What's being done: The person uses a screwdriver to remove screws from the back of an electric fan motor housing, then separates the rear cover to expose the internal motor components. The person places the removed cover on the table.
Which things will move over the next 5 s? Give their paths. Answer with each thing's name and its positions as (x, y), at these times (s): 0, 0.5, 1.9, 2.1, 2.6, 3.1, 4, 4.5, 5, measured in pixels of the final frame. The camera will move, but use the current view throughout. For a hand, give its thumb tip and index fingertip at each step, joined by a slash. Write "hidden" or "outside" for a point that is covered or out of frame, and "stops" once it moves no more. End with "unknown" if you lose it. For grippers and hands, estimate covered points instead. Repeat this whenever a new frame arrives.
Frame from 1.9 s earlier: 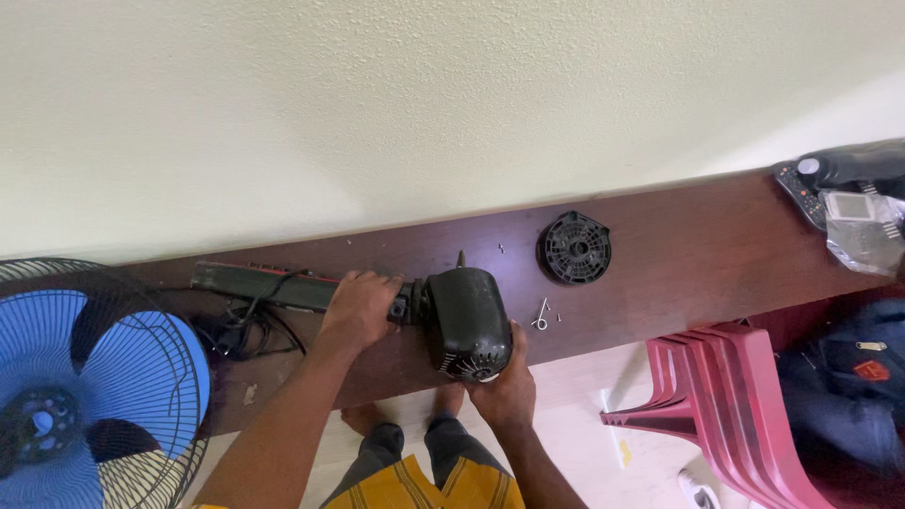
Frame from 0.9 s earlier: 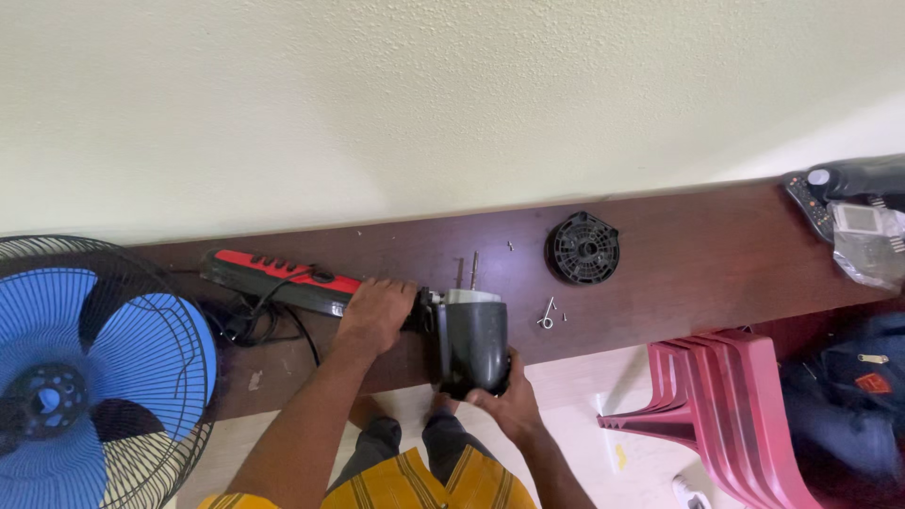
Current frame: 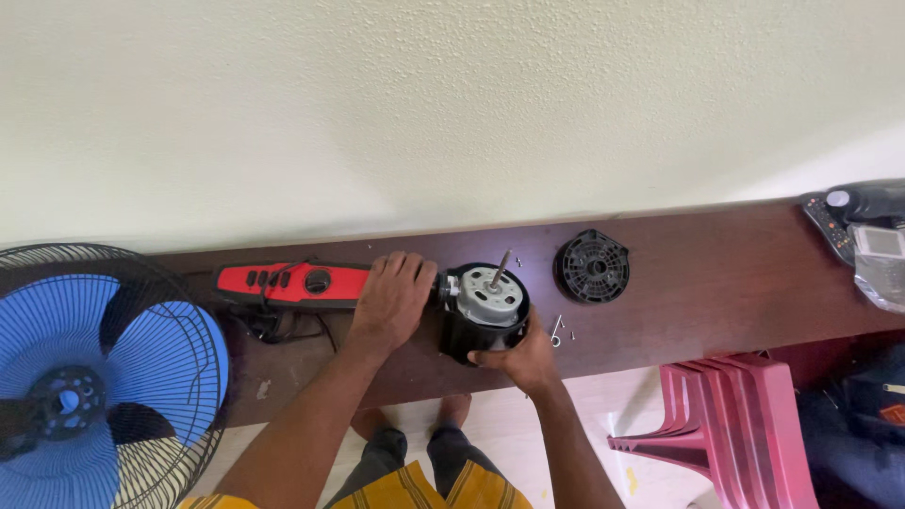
round black vented motor cover: (593, 267) (593, 267) (593, 267) (593, 267) (593, 267) (593, 267) (593, 267) (591, 268) (564, 268)
left hand: (416, 293)/(425, 270) (420, 295)/(425, 275) (420, 331)/(425, 295) (423, 329)/(430, 290) (426, 334)/(435, 284) (422, 333)/(439, 279) (438, 351)/(444, 274) (436, 354)/(445, 276) (431, 321)/(447, 266)
right hand: (471, 356)/(508, 303) (461, 358)/(509, 293) (529, 307)/(507, 303) (529, 308)/(506, 296) (519, 302)/(502, 295) (496, 304)/(502, 297) (503, 294)/(495, 296) (575, 278)/(608, 272) (564, 270)/(583, 265)

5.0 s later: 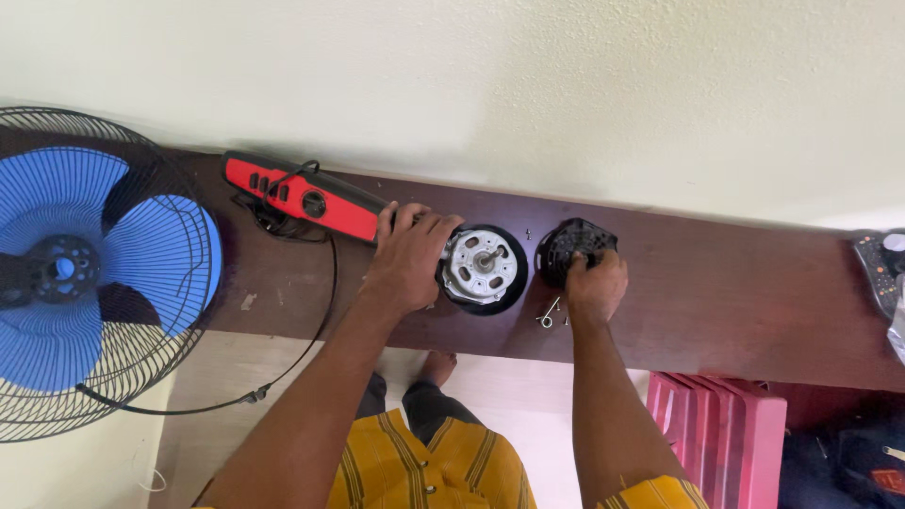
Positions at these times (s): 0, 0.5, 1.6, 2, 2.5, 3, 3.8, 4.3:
round black vented motor cover: (577, 252) (561, 223) (465, 239) (461, 256) (461, 261) (461, 263) (477, 266) (477, 268)
left hand: (428, 273)/(456, 219) (431, 264)/(457, 210) (439, 265)/(449, 214) (444, 279)/(439, 192) (435, 318)/(447, 208) (436, 309)/(449, 216) (435, 311)/(448, 221) (432, 317)/(449, 218)
right hand: (577, 255)/(598, 254) (565, 241)/(575, 216) (488, 250)/(494, 223) (479, 265)/(487, 243) (478, 272)/(491, 252) (483, 274)/(491, 255) (532, 270)/(542, 266) (531, 270)/(536, 278)

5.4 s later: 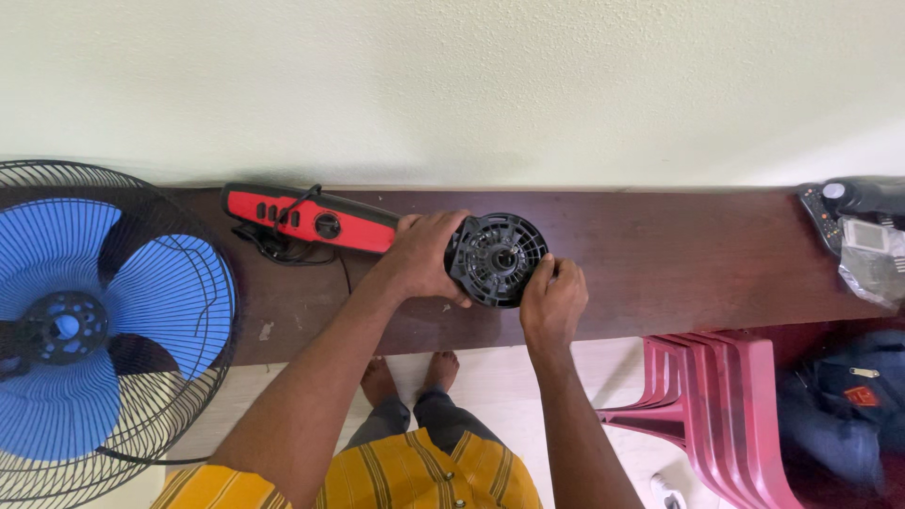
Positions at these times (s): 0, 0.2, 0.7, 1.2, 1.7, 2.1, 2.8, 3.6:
left hand: (465, 314)/(469, 216) (472, 317)/(470, 216) (482, 325)/(467, 222) (477, 320)/(465, 228) (472, 237)/(471, 227) (473, 229)/(470, 217) (452, 231)/(451, 227) (471, 212)/(464, 235)
right hand: (549, 258)/(545, 269) (552, 254)/(548, 266) (554, 251)/(546, 269) (546, 251)/(544, 267) (547, 248)/(540, 261) (547, 244)/(540, 257) (553, 244)/(538, 266) (545, 231)/(525, 266)

